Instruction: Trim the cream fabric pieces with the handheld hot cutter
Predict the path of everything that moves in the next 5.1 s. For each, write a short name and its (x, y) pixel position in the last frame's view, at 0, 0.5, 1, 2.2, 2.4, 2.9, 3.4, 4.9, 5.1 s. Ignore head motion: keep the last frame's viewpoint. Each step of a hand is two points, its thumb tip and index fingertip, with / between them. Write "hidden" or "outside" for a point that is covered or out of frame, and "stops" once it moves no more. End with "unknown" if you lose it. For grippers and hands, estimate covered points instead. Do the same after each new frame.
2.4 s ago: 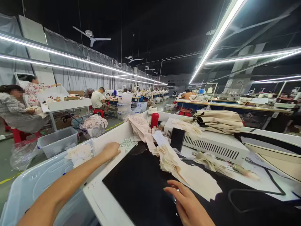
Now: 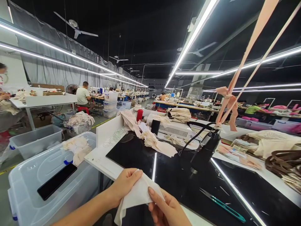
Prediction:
cream fabric piece: (136, 195) (141, 215) (145, 201) (143, 184) (145, 185) (142, 187) (141, 184) stops
black handheld hot cutter: (205, 153) (205, 153) (205, 153) (205, 153) (216, 149) (190, 141) (185, 137) (189, 139) (189, 139)
left hand: (145, 169)/(139, 183) (152, 185)/(143, 198) (141, 189)/(141, 192) (167, 192)/(170, 195) (172, 198)/(176, 201) (180, 206)/(177, 197) (181, 200)/(178, 196) (176, 198)/(176, 195) (175, 196)/(175, 195)

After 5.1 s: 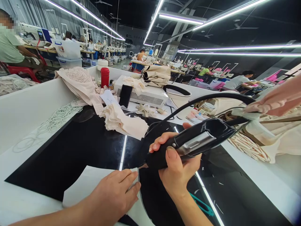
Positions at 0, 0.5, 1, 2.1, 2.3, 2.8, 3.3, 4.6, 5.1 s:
cream fabric piece: (96, 183) (96, 183) (95, 183) (89, 174) (90, 174) (95, 176) stops
black handheld hot cutter: (189, 143) (187, 141) (184, 141) (224, 158) (243, 177) (233, 179) stops
left hand: (139, 190)/(139, 183) (138, 189)/(139, 183) (139, 189)/(139, 182) (128, 173)/(130, 168) (131, 178)/(135, 173) (139, 207)/(142, 195) (140, 209)/(143, 196) (141, 209)/(141, 195) (142, 210)/(142, 194)
right hand: (165, 143)/(181, 128) (164, 143)/(181, 128) (160, 141)/(178, 127) (189, 156)/(209, 134) (201, 177)/(222, 149) (199, 182)/(220, 153) (198, 183)/(218, 155) (198, 182)/(217, 153) (198, 180)/(215, 155)

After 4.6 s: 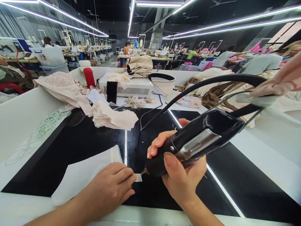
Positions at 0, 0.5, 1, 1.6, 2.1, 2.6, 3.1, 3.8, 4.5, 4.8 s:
black handheld hot cutter: (194, 141) (194, 142) (195, 147) (207, 151) (201, 151) (200, 149) (195, 143) (195, 142) (188, 146) (182, 146)
left hand: (136, 189)/(136, 178) (137, 190)/(137, 177) (135, 186)/(137, 175) (133, 186)/(134, 181) (131, 178)/(133, 177) (128, 173)/(133, 175) (128, 175)/(133, 178) (130, 176)/(134, 179) (128, 174)/(134, 176) (128, 174)/(134, 175)
right hand: (163, 149)/(180, 123) (164, 148)/(179, 125) (164, 153)/(179, 126) (169, 155)/(185, 128) (171, 156)/(186, 128) (170, 155)/(185, 127) (163, 147)/(182, 123) (161, 145)/(180, 121) (158, 152)/(174, 124) (152, 149)/(169, 126)

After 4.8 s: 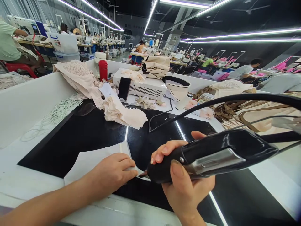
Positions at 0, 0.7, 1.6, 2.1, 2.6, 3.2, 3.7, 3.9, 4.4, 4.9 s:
cream fabric piece: (95, 161) (96, 160) (120, 173) (115, 173) (115, 173) (115, 174) (114, 175) (114, 175) (114, 174) (116, 173)
black handheld hot cutter: (209, 157) (226, 163) (193, 134) (171, 126) (167, 125) (169, 127) (172, 129) (171, 131) (172, 138) (183, 136)
left hand: (133, 172)/(138, 174) (133, 171)/(137, 171) (128, 158)/(133, 155) (125, 166)/(129, 155) (125, 166)/(132, 154) (125, 168)/(130, 155) (125, 167)/(131, 156) (125, 167)/(132, 155) (125, 167)/(133, 154) (123, 158)/(128, 152)
right hand: (173, 153)/(195, 133) (182, 157)/(208, 137) (168, 134)/(183, 125) (152, 127)/(166, 115) (148, 127)/(160, 117) (150, 127)/(164, 116) (153, 129)/(165, 118) (152, 132)/(165, 119) (151, 140)/(164, 127) (158, 137)/(173, 125)

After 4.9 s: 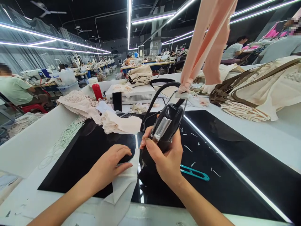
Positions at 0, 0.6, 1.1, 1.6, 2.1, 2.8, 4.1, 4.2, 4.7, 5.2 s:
black handheld hot cutter: (163, 131) (164, 132) (183, 142) (186, 142) (152, 119) (150, 119) (154, 124) (154, 124) (162, 123) (193, 145)
left hand: (129, 166)/(132, 159) (116, 172)/(130, 175) (129, 159)/(135, 161) (130, 162)/(136, 163) (131, 163)/(136, 164) (131, 164)/(136, 165) (129, 164)/(133, 166) (129, 164)/(133, 166) (128, 164)/(133, 164) (131, 170)/(137, 171)
right hand: (144, 136)/(155, 123) (143, 139)/(152, 130) (158, 148)/(166, 129) (164, 145)/(170, 127) (136, 123)/(146, 110) (134, 125)/(144, 113) (137, 128)/(147, 116) (137, 128)/(147, 116) (143, 129)/(153, 116) (166, 149)/(176, 131)

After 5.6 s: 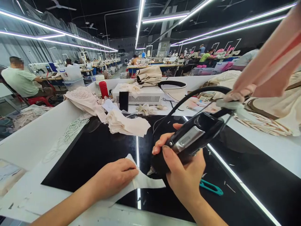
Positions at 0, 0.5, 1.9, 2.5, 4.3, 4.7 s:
cream fabric piece: (132, 184) (131, 186) (134, 182) (117, 172) (142, 167) (137, 144)
black handheld hot cutter: (187, 141) (165, 134) (197, 141) (203, 149) (214, 122) (214, 122)
left hand: (133, 175)/(140, 174) (134, 175)/(140, 174) (136, 176)/(140, 175) (139, 183)/(143, 185) (144, 161)/(140, 160) (133, 126)/(134, 125)
right hand: (160, 141)/(174, 128) (146, 136)/(155, 132) (166, 144)/(179, 128) (168, 149)/(184, 134) unknown

